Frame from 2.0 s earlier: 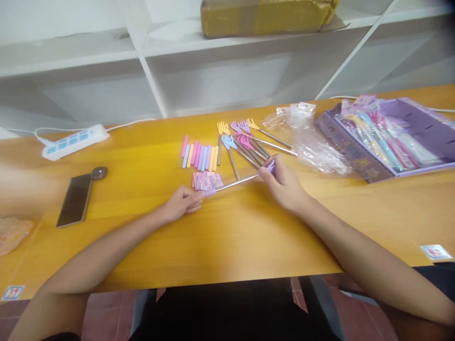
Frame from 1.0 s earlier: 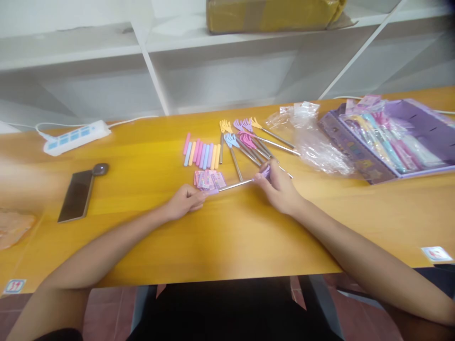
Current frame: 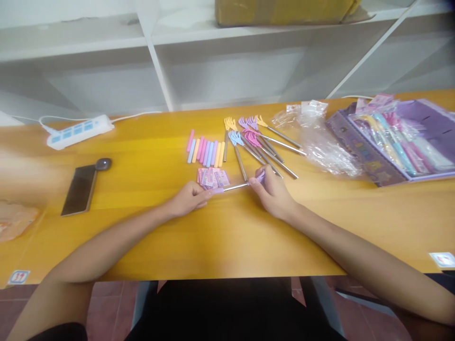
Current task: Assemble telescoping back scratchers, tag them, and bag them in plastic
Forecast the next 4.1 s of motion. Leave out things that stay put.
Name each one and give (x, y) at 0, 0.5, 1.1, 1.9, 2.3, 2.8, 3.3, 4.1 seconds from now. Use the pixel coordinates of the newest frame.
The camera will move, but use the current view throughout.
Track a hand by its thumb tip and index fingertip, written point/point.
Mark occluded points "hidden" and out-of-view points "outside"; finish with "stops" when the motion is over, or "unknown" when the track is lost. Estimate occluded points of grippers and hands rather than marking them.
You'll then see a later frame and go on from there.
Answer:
purple telescoping back scratcher: (232, 188) (231, 188) (229, 188) (229, 183) (234, 149) (218, 136) (212, 133) (265, 54)
left hand: (214, 191)/(191, 202) (217, 193)/(192, 203) (219, 193)/(194, 204) (214, 191)/(190, 197) (193, 167)/(208, 156) (182, 143)/(178, 158) (162, 139)/(170, 152) (22, 76)/outside
right hand: (249, 177)/(257, 179) (247, 178)/(254, 181) (243, 180)/(251, 182) (246, 183)/(246, 170) (283, 146)/(273, 135) (297, 124)/(274, 120) (275, 119)/(259, 124) outside

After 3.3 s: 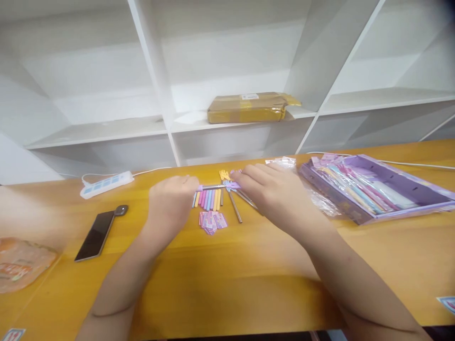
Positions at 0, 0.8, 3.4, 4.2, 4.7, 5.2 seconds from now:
purple telescoping back scratcher: (210, 188) (237, 146) (247, 141) (236, 146) (214, 179) (216, 180)
left hand: (179, 191)/(183, 199) (109, 160)/(98, 171) (118, 160)/(116, 172) (146, 162)/(146, 170) (194, 188)/(196, 191) (196, 189)/(198, 192)
right hand: (245, 180)/(238, 182) (367, 119)/(357, 122) unknown

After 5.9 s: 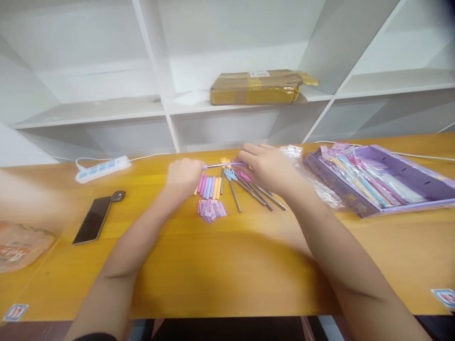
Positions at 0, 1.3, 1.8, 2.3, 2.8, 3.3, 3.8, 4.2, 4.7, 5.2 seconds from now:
purple telescoping back scratcher: (215, 166) (222, 136) (264, 120) (262, 118) (256, 120) (264, 120) (262, 121) (223, 147) (203, 164) (206, 165)
left hand: (194, 174)/(195, 178) (156, 147)/(160, 155) (122, 142)/(117, 151) (127, 143)/(121, 153) (129, 148)/(120, 153) (130, 148)/(130, 155) (141, 151)/(140, 158) (174, 164)/(175, 172) (178, 171)/(181, 179) (185, 171)/(183, 178)
right hand: (239, 162)/(241, 166) (290, 127)/(294, 127) unknown

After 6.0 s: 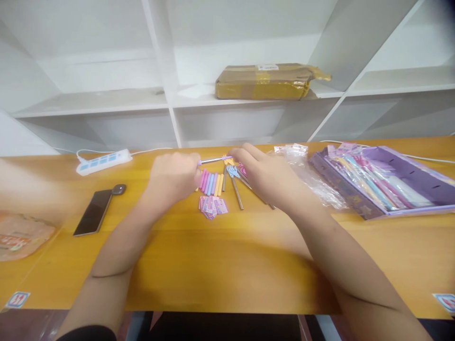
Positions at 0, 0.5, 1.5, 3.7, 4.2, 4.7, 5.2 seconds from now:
purple telescoping back scratcher: (210, 160) (211, 164) (239, 141) (281, 112) (279, 112) (218, 156) (218, 165)
left hand: (188, 168)/(188, 173) (188, 172)/(191, 175) (180, 156)/(179, 161) (138, 141)/(131, 146) (141, 140)/(139, 146) (193, 162)/(191, 169) (198, 177)/(197, 182)
right hand: (249, 167)/(231, 157) (244, 166)/(233, 164) (309, 125)/(304, 131) unknown

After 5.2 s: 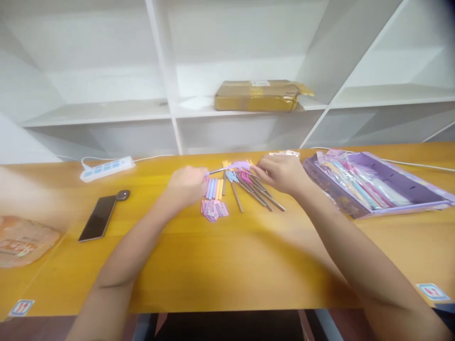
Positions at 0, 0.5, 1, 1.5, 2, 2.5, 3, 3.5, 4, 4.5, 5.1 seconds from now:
purple telescoping back scratcher: (220, 170) (214, 207) (217, 206) (215, 201) (227, 216) (250, 199) (235, 219) (236, 216) (242, 210) (236, 219) (231, 220)
clear plastic sleeve bag: hidden hidden (310, 186) (315, 160) (205, 225) (191, 208) (178, 198) (186, 200) (187, 201) (185, 198) (183, 202)
left hand: (202, 181)/(201, 186) (206, 216)/(208, 222) (208, 215)/(211, 219) (208, 213)/(212, 210) (230, 244)/(234, 235) (224, 230)/(223, 235) (201, 199)/(198, 206) (205, 203)/(202, 209) (200, 199)/(198, 205) (211, 209)/(207, 208) (214, 216)/(210, 211)
right hand: (255, 166)/(264, 171) (313, 170)/(321, 180) (299, 181)/(309, 179) (314, 164)/(314, 168) (228, 224)/(227, 229) (250, 197)/(244, 204) (240, 221)/(241, 226) (239, 219)/(242, 225) (244, 212)/(246, 220) (239, 220)/(241, 228) (231, 221)/(232, 218)

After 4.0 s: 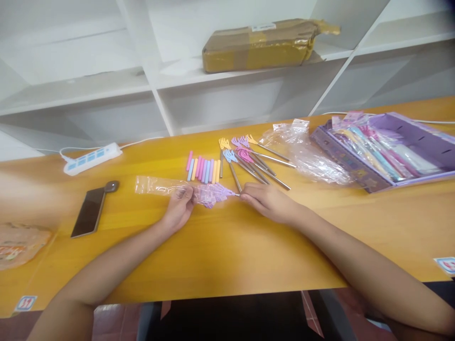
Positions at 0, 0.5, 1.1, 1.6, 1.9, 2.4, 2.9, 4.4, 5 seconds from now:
purple telescoping back scratcher: (240, 195) (234, 204) (228, 206) (219, 202) (210, 198) (203, 194) (205, 193) stops
clear plastic sleeve bag: (178, 190) (175, 187) (173, 191) (178, 190) (175, 183) (178, 182) (202, 187) stops
left hand: (192, 187)/(192, 193) (204, 197)/(201, 196) (209, 204)/(205, 198) (206, 199)/(203, 197) (204, 196)/(201, 196) (202, 194)/(202, 194) (221, 219)/(219, 219) (220, 231)/(220, 217) (222, 228)/(220, 219)
right hand: (242, 197)/(244, 204) (236, 206)/(240, 213) (228, 208)/(230, 204) (228, 205)/(238, 216) (226, 208)/(229, 212) (233, 214)/(230, 217) (221, 229)/(227, 216) (224, 220)/(232, 221) (224, 218)/(232, 220)

